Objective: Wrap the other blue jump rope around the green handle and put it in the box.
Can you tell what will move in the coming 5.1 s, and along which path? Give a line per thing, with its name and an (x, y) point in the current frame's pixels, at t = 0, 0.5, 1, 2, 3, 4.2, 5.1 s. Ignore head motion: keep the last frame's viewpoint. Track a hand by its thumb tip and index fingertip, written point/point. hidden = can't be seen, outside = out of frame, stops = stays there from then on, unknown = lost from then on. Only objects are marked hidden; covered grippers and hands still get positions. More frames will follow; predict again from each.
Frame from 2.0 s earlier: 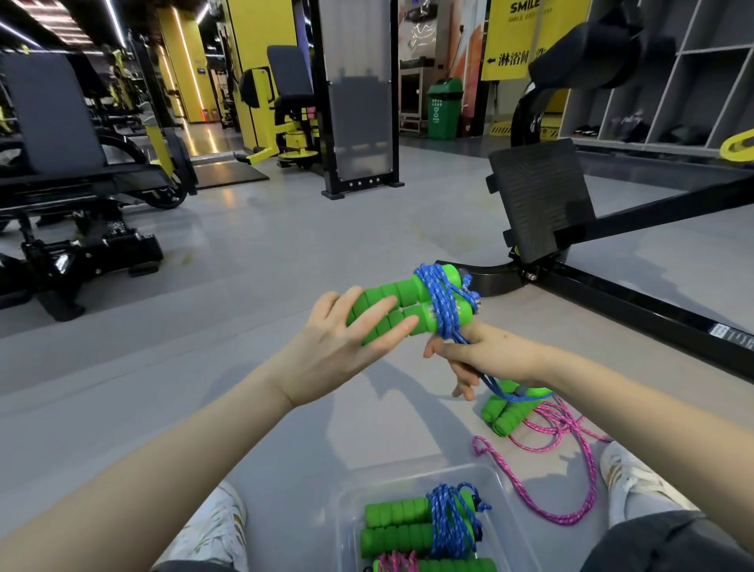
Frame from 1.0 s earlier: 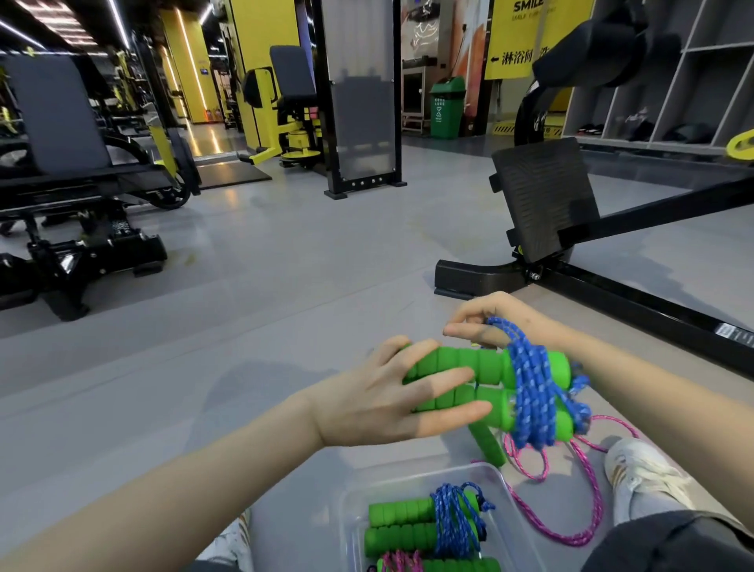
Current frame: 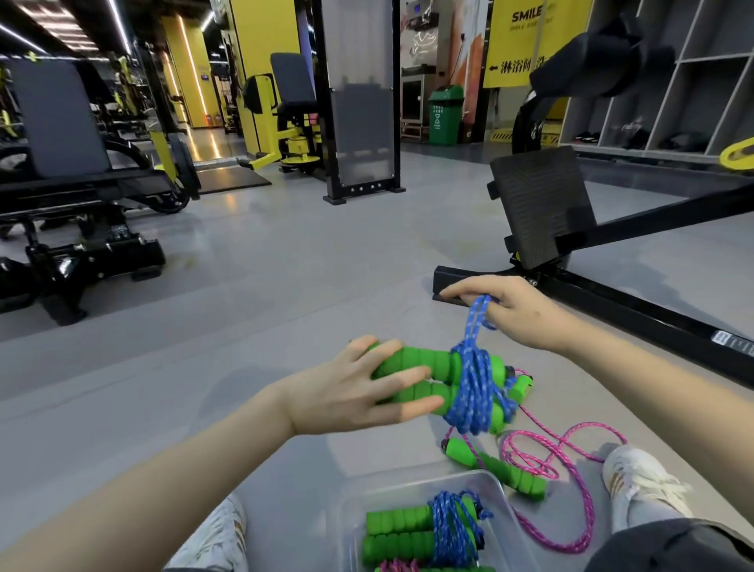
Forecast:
blue jump rope with green handles: (448, 387) (399, 298) (381, 327) (486, 329) (466, 306) (464, 326) (457, 455)
left hand: (399, 384)/(435, 383) (347, 318)/(390, 301) (337, 346)/(382, 328) (427, 349)/(465, 327) (437, 336)/(451, 294) (441, 319)/(445, 289) (429, 505)/(444, 456)
right hand: (467, 302)/(439, 299) (447, 342)/(444, 356) (427, 334)/(413, 333) (492, 277)/(500, 293) (495, 258)/(469, 277) (488, 268)/(492, 294) (518, 411)/(533, 426)

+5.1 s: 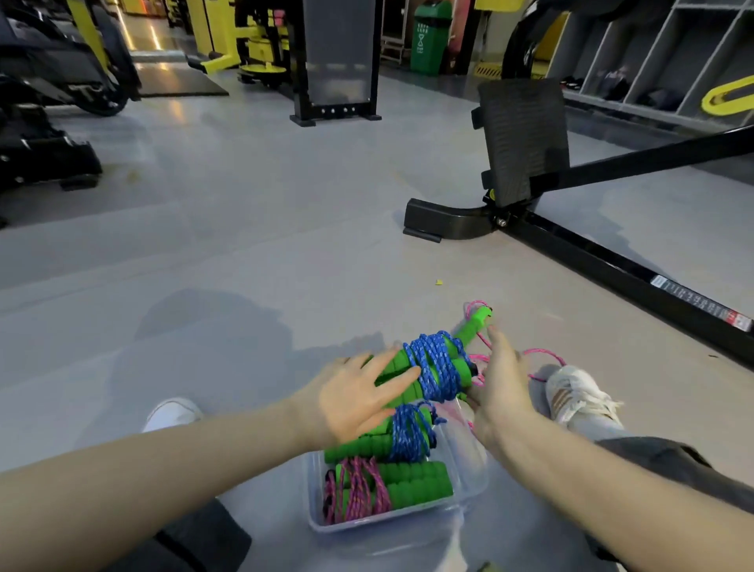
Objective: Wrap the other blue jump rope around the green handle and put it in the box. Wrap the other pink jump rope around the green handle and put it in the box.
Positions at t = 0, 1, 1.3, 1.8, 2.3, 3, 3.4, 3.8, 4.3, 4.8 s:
blue jump rope with green handles: (418, 370) (410, 469) (410, 482) (412, 456) stops
pink jump rope with green handles: (485, 348) (485, 348) (485, 348) (485, 348) (485, 348) (467, 368) (466, 343) (446, 250) (406, 190) (368, 141)
left hand: (393, 406)/(410, 365) (393, 491)/(397, 461) (375, 498)/(380, 468) (397, 503)/(393, 465) (428, 481)/(406, 439) (438, 357)/(438, 348) (433, 355)/(430, 343) (417, 260)/(416, 239) (416, 213)/(412, 154) (383, 177)/(378, 143)
right hand: (485, 323)/(494, 342) (437, 473)/(410, 434) (437, 480)/(408, 438) (432, 509)/(415, 440) (428, 445)/(424, 428) (448, 337)/(448, 330) (467, 333)/(464, 325) (452, 242)/(452, 231) (423, 182)/(427, 169) (407, 147)/(400, 129)

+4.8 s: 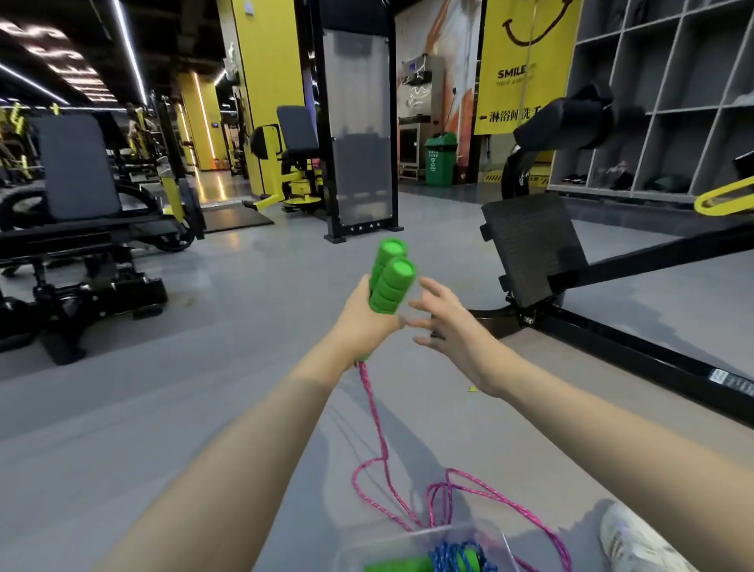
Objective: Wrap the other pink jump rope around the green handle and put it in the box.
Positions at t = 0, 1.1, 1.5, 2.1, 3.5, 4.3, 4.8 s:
pink jump rope with green handles: (383, 295) (427, 379) (430, 387) (423, 335) (439, 337) (487, 417) (445, 357)
left hand: (400, 317)/(393, 290) (398, 370)/(436, 365) (398, 396)/(435, 389) (380, 356)/(415, 335) (392, 354)/(429, 336) (437, 419)/(478, 421) (404, 369)/(437, 362)
right hand: (413, 305)/(409, 280) (453, 405)/(444, 377) (458, 407)/(430, 375) (453, 382)/(442, 381) (462, 341)/(464, 357) (452, 322)/(474, 366) (459, 378)/(447, 395)

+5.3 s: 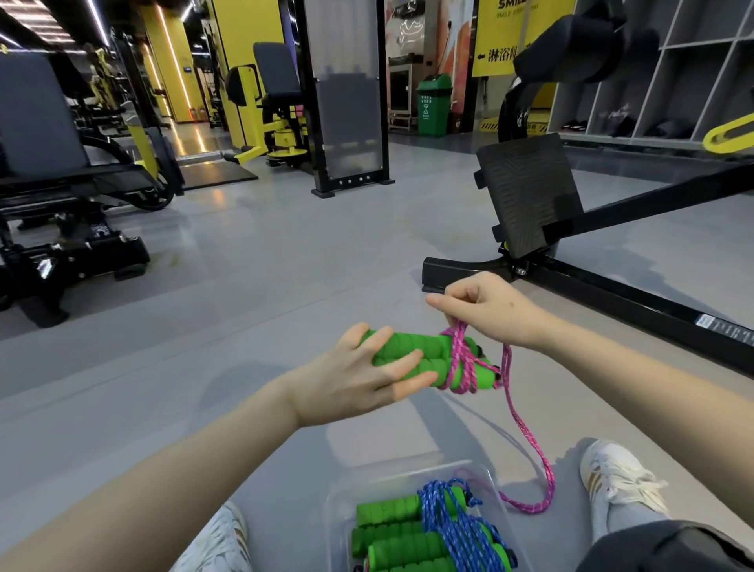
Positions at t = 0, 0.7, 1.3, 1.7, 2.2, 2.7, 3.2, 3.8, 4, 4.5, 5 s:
pink jump rope with green handles: (436, 360) (470, 337) (409, 334) (480, 361) (415, 297) (376, 311) (484, 360) (420, 290) (400, 296) (395, 316) (464, 366)
left hand: (393, 364)/(430, 360) (424, 347)/(465, 340) (375, 344)/(413, 334) (432, 367)/(471, 361) (379, 307)/(410, 297) (339, 322)/(373, 311) (426, 366)/(468, 360) (377, 304)/(410, 288) (359, 310)/(393, 294) (344, 332)/(392, 313) (418, 369)/(455, 362)
right hand: (426, 295)/(461, 324) (449, 339)/(449, 353) (427, 295)/(468, 328) (458, 272)/(470, 308) (446, 320)/(436, 343) (420, 301)/(447, 332) (467, 270)/(482, 310) (448, 311)/(439, 342) (436, 351)/(431, 362) (435, 281)/(442, 293) (453, 331)/(444, 329)

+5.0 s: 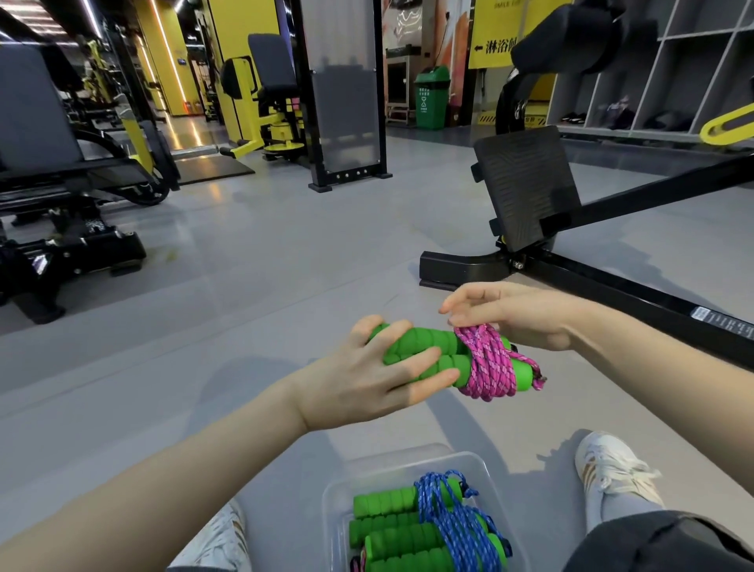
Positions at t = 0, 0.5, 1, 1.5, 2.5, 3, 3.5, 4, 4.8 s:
pink jump rope with green handles: (459, 360) (439, 351) (438, 295) (428, 287) (421, 363) (412, 382) (419, 399) (407, 493) (407, 497)
left hand: (414, 362)/(450, 355) (388, 347)/(426, 349) (432, 320)/(422, 271) (407, 311)/(420, 282) (398, 363)/(412, 361) (384, 384)/(399, 367) (389, 400)/(404, 388) (381, 486)/(379, 497) (391, 522)/(386, 483)
right hand: (448, 325)/(440, 323) (445, 323)/(433, 346) (440, 292)/(420, 292) (418, 289)/(408, 293) (445, 396)/(421, 343) (434, 409)/(416, 367) (434, 425)/(419, 380) (423, 520)/(411, 472) (421, 507)/(413, 473)

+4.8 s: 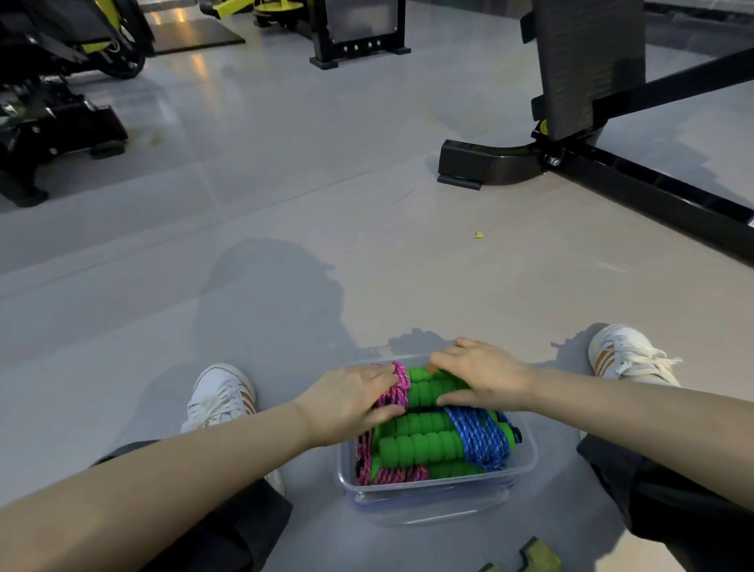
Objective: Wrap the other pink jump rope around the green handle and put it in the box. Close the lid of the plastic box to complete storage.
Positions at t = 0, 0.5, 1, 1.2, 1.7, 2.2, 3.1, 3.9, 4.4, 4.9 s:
blue jump rope with green handles: (448, 436) (438, 440) (437, 451) (435, 454) (387, 320) stops
pink jump rope with green handles: (418, 387) (421, 382) (423, 380) (423, 383) (420, 388) (420, 388) (377, 288) (376, 293) (382, 311) (381, 319)
clear plastic box: (436, 430) (436, 430) (436, 430) (436, 430) (436, 430) (436, 430) (383, 308) (382, 315) (389, 341) (389, 341)
clear plastic lid with blue seal: (436, 486) (436, 486) (436, 486) (436, 486) (436, 486) (436, 486) (436, 486) (418, 448) (446, 217) (399, 322)
left hand: (403, 408)/(396, 374) (405, 397)/(391, 373) (407, 394)/(391, 377) (408, 398)/(397, 380) (386, 417)/(381, 399) (408, 499)/(408, 373) (361, 351)/(361, 277) (358, 357)/(362, 285) (362, 378)/(367, 305) (409, 386)/(368, 305)
right hand: (433, 396)/(425, 366) (439, 460)/(451, 429) (435, 466)/(445, 439) (428, 464)/(436, 438) (454, 394)/(429, 364) (459, 376)/(440, 342) (446, 287)/(441, 290) (461, 385)/(454, 368) (511, 180)/(507, 165) (470, 380)/(431, 331)

